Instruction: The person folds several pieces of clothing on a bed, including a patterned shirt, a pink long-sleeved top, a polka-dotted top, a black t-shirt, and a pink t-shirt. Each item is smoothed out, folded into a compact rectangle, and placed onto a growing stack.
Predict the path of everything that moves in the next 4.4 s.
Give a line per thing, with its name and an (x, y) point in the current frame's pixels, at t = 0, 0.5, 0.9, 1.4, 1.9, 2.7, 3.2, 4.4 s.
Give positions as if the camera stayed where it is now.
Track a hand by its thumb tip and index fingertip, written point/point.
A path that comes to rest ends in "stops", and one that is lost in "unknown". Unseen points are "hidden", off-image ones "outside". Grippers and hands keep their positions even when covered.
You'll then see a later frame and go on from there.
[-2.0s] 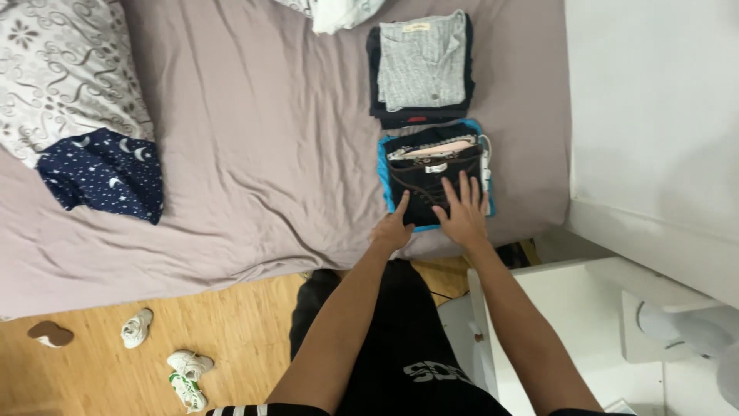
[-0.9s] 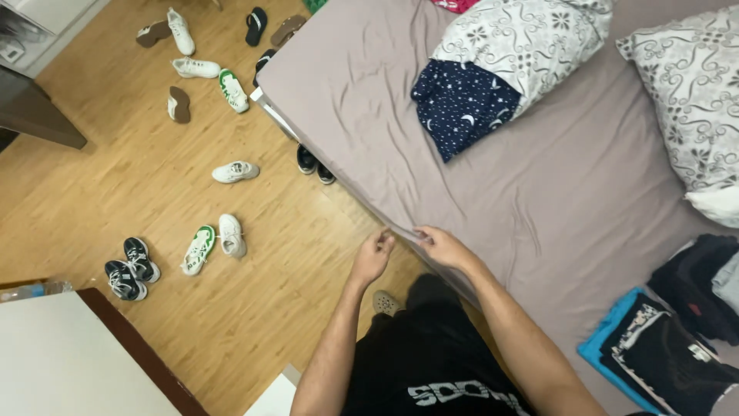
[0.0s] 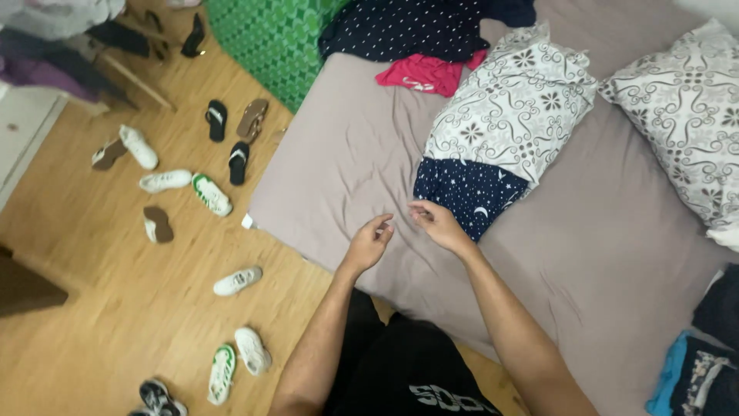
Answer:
pink t-shirt with white lettering: (425, 73) (425, 73) (425, 73) (404, 91) (368, 105) (595, 270) (705, 355) outside
left hand: (392, 230)/(391, 215) (378, 143)/(382, 133) (383, 136)/(377, 120) (381, 146)/(374, 128) (392, 133)/(397, 120) (552, 244)/(537, 236) (577, 301)/(571, 297) (599, 291)/(599, 278)
right hand: (414, 216)/(409, 205) (407, 139)/(413, 128) (397, 125)/(417, 107) (399, 131)/(407, 124) (401, 128)/(401, 121) (628, 281)/(626, 256) outside outside

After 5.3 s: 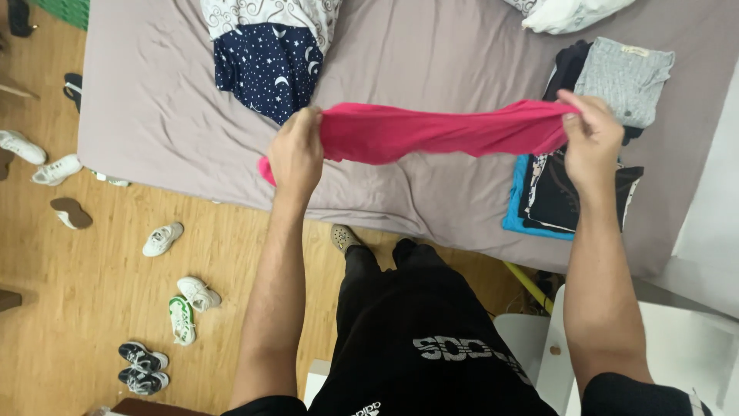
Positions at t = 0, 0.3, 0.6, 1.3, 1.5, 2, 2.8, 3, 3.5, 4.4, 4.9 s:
pink t-shirt with white lettering: (427, 132) (418, 125) (422, 130) (404, 159) (404, 143) (404, 129) (407, 129) (420, 131) (432, 143) (438, 148) (430, 138)
left hand: (306, 113)/(310, 111) (306, 105)/(310, 106) (299, 146)/(299, 149) (328, 103)/(321, 104) (343, 95)/(338, 94) (336, 112)/(325, 98) (356, 164)/(344, 161) (374, 174)/(370, 162) (399, 193)/(400, 171) (510, 161)/(508, 125) (485, 136)/(479, 136)
right hand: (571, 115)/(567, 94) (559, 100)/(554, 81) (551, 120)/(543, 103) (498, 129)/(494, 132) (483, 116)/(483, 115) (427, 117)/(421, 104) (343, 105)/(340, 105) (380, 106)/(377, 109) (424, 121)/(416, 114) (467, 192)/(481, 190) (457, 195)/(466, 181)

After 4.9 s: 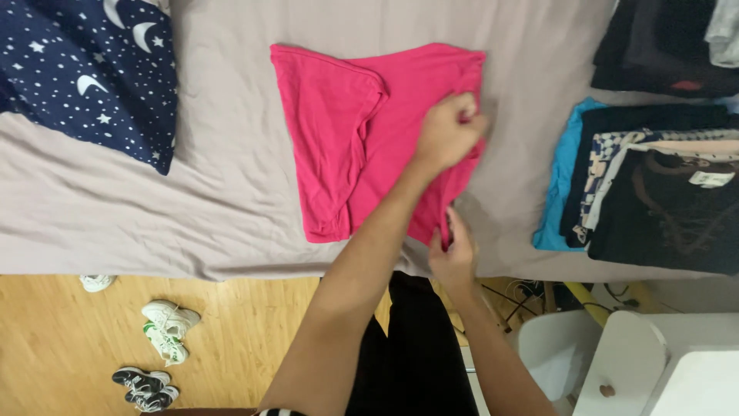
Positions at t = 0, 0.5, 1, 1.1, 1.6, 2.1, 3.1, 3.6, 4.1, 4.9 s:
pink t-shirt with white lettering: (379, 141) (357, 135) (358, 135) (358, 135) (360, 133) (354, 111) (297, 151) (310, 270) (668, 389) outside
left hand: (477, 120)/(466, 121) (361, 93)/(337, 86) (316, 167)/(278, 147) (320, 197)/(281, 179) (307, 207)/(316, 196) (287, 137)/(278, 144) (262, 231)/(325, 200) (259, 296)/(280, 245) outside (664, 244)/(648, 178)
right hand: (438, 228)/(451, 205) (359, 230)/(361, 193) (406, 213)/(410, 198) (413, 214)/(427, 196) (406, 198)/(401, 196) (412, 153)/(417, 139) (339, 168)/(323, 146) (469, 289)/(409, 238) outside/(663, 274) outside

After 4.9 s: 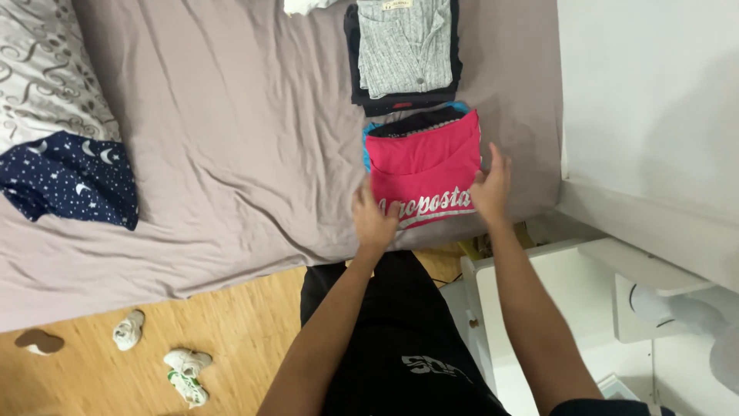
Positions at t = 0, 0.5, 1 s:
left hand: (399, 204)/(370, 175) (436, 204)/(413, 153) (367, 229)/(339, 199)
right hand: (472, 173)/(486, 143) (436, 183)/(445, 153) (431, 184)/(441, 154)

